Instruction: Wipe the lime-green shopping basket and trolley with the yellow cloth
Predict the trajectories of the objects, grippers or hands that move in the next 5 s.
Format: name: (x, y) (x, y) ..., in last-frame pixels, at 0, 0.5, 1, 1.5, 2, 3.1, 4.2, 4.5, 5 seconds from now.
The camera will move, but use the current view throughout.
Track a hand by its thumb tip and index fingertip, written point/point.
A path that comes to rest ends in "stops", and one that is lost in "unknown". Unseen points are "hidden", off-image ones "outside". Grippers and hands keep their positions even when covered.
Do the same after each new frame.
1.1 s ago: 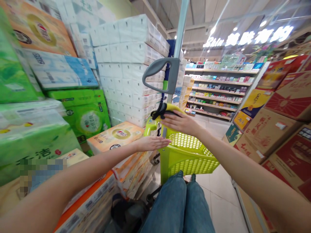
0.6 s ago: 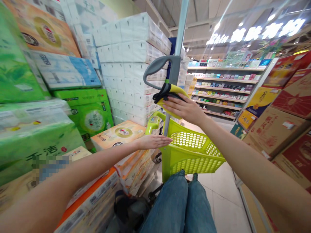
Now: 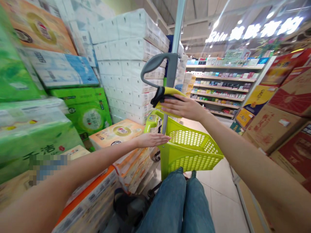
yellow cloth with black trim: (168, 98) (166, 121) (166, 118) (168, 96) (165, 112) (166, 107) (165, 112) (167, 99) (165, 113)
left hand: (156, 140)/(167, 143) (156, 140)/(167, 143) (156, 138)/(167, 134) (156, 139)/(167, 142) stops
right hand: (174, 111)/(161, 111) (173, 130)/(164, 132) (171, 130)/(162, 130) (175, 109)/(163, 108) (172, 125)/(162, 126) (171, 119)/(160, 118) (172, 121)/(160, 124) (172, 113)/(161, 110) (173, 122)/(162, 124)

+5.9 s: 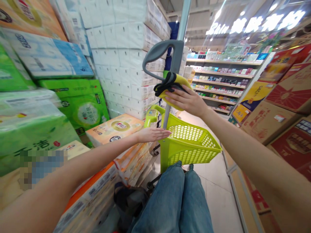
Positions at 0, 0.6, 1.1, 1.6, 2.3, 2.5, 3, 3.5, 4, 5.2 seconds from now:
yellow cloth with black trim: (173, 87) (171, 86) (170, 94) (166, 119) (168, 117) (174, 85) (168, 110) (167, 120) (170, 92) (169, 89)
right hand: (177, 103)/(166, 100) (177, 100)/(165, 98) (177, 106)/(164, 107) (172, 130)/(162, 130) (175, 128)/(165, 127) (179, 100)/(167, 96) (175, 121)/(164, 121) (173, 132)/(164, 131) (176, 108)/(164, 105) (178, 101)/(165, 101)

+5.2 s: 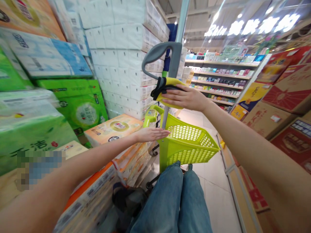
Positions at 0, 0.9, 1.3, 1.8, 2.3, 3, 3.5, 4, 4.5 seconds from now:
yellow cloth with black trim: (168, 90) (170, 88) (166, 113) (168, 108) (172, 87) (169, 91) (165, 121) (170, 90) (170, 93)
right hand: (176, 102)/(163, 102) (176, 103)/(163, 100) (172, 124)/(161, 122) (172, 120)/(162, 118) (177, 101)/(165, 99) (177, 103)/(164, 104) (170, 130)/(162, 129) (174, 106)/(163, 102) (178, 103)/(165, 105)

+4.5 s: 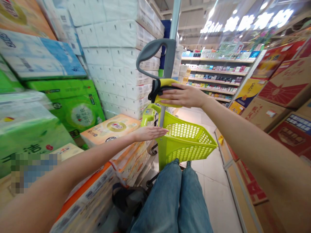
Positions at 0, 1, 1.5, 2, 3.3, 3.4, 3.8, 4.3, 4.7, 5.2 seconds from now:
yellow cloth with black trim: (166, 91) (163, 112) (166, 89) (171, 118) (163, 142) (164, 142) (188, 149) (170, 142) (189, 145) (172, 145)
left hand: (154, 133)/(166, 137) (154, 133)/(167, 136) (154, 133)/(167, 137) (154, 133)/(166, 136) (157, 143)/(159, 136) (157, 143)/(159, 135) (158, 143)/(159, 135) (157, 147)/(160, 136) (160, 151)/(163, 137) (160, 151)/(164, 139)
right hand: (174, 101)/(161, 103) (168, 121)/(158, 122) (172, 103)/(161, 99) (176, 128)/(166, 124) (165, 148)/(162, 134) (166, 148)/(162, 135) (189, 157)/(185, 144) (171, 156)/(168, 139) (189, 159)/(187, 144) (175, 156)/(170, 140)

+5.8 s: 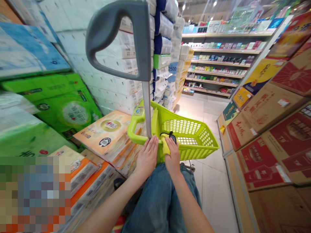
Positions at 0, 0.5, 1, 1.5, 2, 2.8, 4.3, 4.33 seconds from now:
yellow cloth with black trim: (168, 143) (185, 145) (164, 143) (188, 145) (167, 143) (165, 144) stops
right hand: (169, 153)/(165, 138) (188, 158)/(184, 143) (165, 156)/(161, 139) (187, 158)/(186, 142) (170, 156)/(165, 140) (168, 156)/(163, 139) stops

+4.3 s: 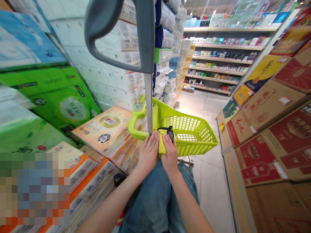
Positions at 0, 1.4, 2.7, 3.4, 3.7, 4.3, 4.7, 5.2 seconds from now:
yellow cloth with black trim: (164, 139) (189, 142) (167, 140) (165, 139) (185, 142) (169, 140) (188, 142) (176, 142)
right hand: (167, 152)/(162, 135) (190, 154)/(186, 139) (171, 153)/(166, 136) (166, 152)/(161, 135) (187, 155)/(183, 139) (172, 152)/(167, 137) (186, 153)/(185, 137) (180, 152)/(176, 138)

